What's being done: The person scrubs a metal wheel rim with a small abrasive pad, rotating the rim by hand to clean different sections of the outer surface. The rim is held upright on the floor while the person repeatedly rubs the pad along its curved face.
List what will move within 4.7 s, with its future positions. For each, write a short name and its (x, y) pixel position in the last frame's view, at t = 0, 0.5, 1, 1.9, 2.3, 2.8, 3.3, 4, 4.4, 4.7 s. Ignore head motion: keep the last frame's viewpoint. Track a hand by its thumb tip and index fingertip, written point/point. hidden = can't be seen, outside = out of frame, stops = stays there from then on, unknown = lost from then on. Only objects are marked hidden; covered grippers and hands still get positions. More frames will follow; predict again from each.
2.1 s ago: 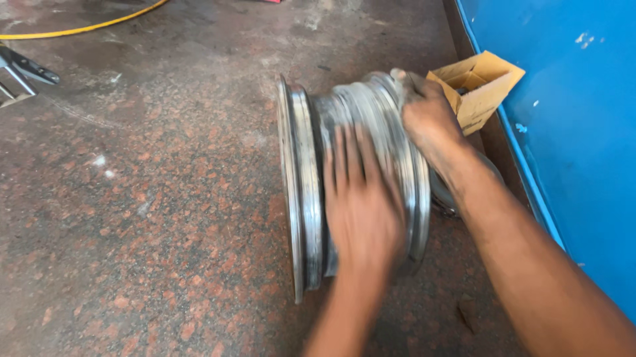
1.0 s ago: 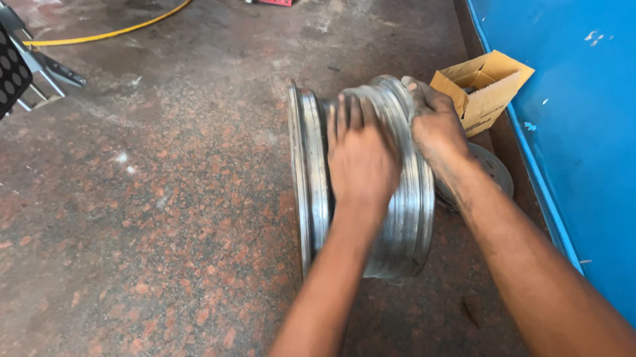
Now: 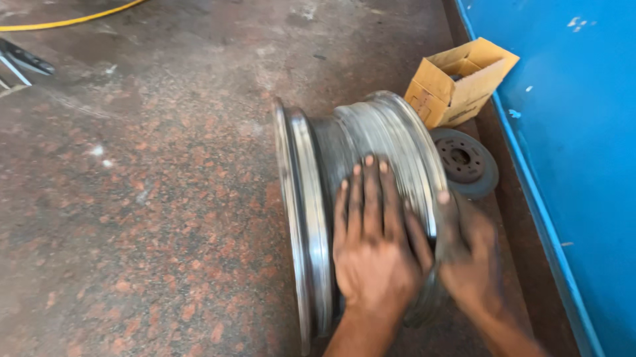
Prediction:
silver metal wheel rim: (360, 213) (351, 178) (347, 156) (346, 151) (344, 151) (340, 152) (344, 152) (341, 151) (346, 150) (339, 156)
left hand: (396, 218)/(376, 183) (394, 217)/(378, 180) (384, 152)/(358, 117) (391, 151)/(362, 116) (382, 147)/(369, 109) (370, 116)/(347, 91) (381, 151)/(358, 120) (377, 135)/(353, 95) (363, 158)/(350, 113) (352, 138)/(354, 115)
right hand: (443, 192)/(426, 191) (401, 105)/(410, 104) (383, 60)/(375, 62) (382, 55)/(371, 61) (383, 62)/(372, 57) (378, 65)/(372, 57) (377, 55)/(366, 55) (374, 52)/(362, 50) (404, 47)/(405, 39) (376, 158)/(371, 128)

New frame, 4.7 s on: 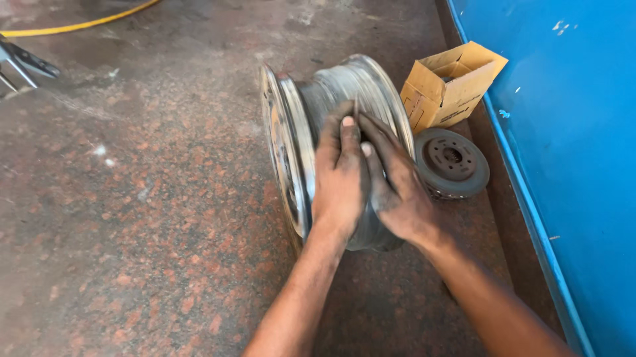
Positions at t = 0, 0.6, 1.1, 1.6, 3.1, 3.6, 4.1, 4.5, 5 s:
small grey abrasive pad: (354, 111) (383, 116) (372, 115) hidden (379, 154) (370, 111) (350, 64) (385, 135) (382, 126)
left hand: (349, 136)/(353, 115) (297, 104)/(259, 75) (295, 89)/(272, 75) (291, 85)/(275, 78) (292, 76)/(279, 74) (294, 82)/(280, 81) stops
right hand: (372, 156)/(368, 127) (365, 147)/(361, 117) (351, 157)/(344, 122) (345, 155)/(349, 126) (354, 138)/(375, 139) (352, 116)/(370, 111) (339, 85)/(354, 58) (392, 173)/(365, 149) (406, 161)/(355, 136)

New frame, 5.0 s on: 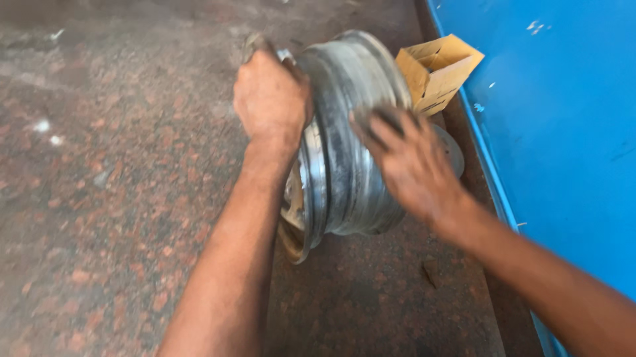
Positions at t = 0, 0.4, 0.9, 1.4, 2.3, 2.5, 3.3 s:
small grey abrasive pad: (383, 117) (382, 146) (386, 159) (373, 99) (388, 149) (371, 88) (371, 96)
right hand: (404, 155)/(353, 127) (394, 167)/(351, 142) (388, 171)/(347, 153) (385, 143)/(351, 120) (393, 168)/(351, 143) (397, 130)/(349, 108) (397, 134)/(352, 103)

